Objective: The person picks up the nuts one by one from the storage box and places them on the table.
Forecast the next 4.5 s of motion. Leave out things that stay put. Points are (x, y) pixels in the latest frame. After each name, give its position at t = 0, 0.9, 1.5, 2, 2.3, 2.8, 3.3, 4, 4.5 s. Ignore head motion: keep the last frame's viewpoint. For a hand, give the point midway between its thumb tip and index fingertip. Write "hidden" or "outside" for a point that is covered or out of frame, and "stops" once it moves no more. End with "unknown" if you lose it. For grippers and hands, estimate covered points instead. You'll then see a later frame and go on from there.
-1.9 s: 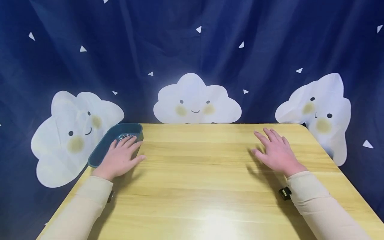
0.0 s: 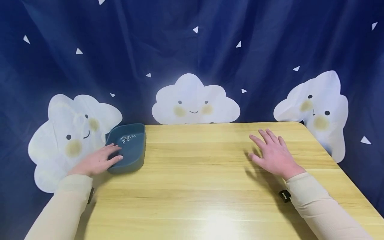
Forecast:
dark teal plastic storage box: (126, 148) (151, 152) (164, 150) (176, 156) (184, 158) (203, 163) (212, 163) stops
left hand: (119, 154) (139, 162) (148, 173) (161, 184) (170, 188) (190, 194) (200, 196) stops

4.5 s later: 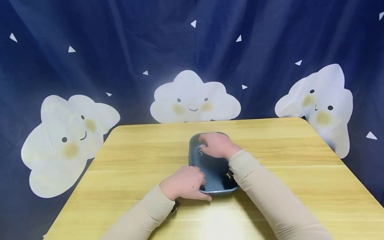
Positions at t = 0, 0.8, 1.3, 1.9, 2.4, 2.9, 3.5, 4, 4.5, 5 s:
small silver metal nut: hidden hidden hidden hidden hidden (210, 153) (220, 145) (231, 140) (237, 146) (237, 149)
right hand: (199, 145) (200, 153) (204, 155) (207, 160) (208, 160) (210, 154) (221, 146) (233, 141) (239, 146) (239, 149)

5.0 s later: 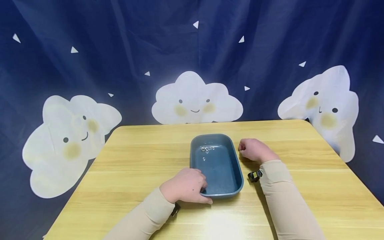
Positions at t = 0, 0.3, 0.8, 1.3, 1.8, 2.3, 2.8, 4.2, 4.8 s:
right hand: (241, 151) (241, 151) (241, 150) (238, 145) (231, 143) (220, 146) (208, 151) (206, 165) (208, 166)

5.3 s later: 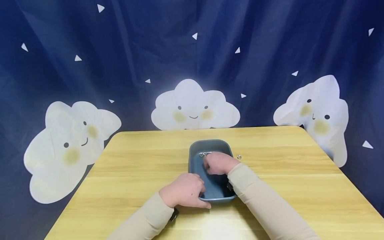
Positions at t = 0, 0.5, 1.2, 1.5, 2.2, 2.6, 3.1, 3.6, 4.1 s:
small silver metal nut: hidden hidden (211, 158) (215, 154) (232, 148) (240, 152) (242, 155) stops
right hand: (208, 171) (208, 170) (210, 159) (215, 156) (233, 150) (241, 152) (243, 156) stops

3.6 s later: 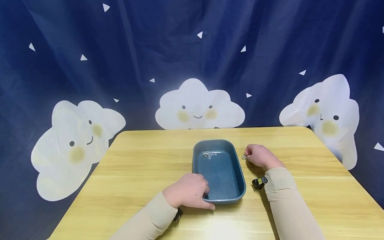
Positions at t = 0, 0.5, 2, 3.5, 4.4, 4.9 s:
right hand: (247, 157) (248, 157) (229, 151) (206, 157) (209, 164) (210, 166)

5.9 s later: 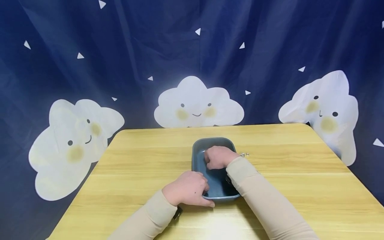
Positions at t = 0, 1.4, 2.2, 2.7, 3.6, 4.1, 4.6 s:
small silver metal nut: hidden (210, 157) (218, 154) (226, 153) (242, 149) (249, 151) (250, 154)
right hand: (210, 166) (210, 158) (219, 156) (227, 154) (243, 151) (250, 152) (252, 154)

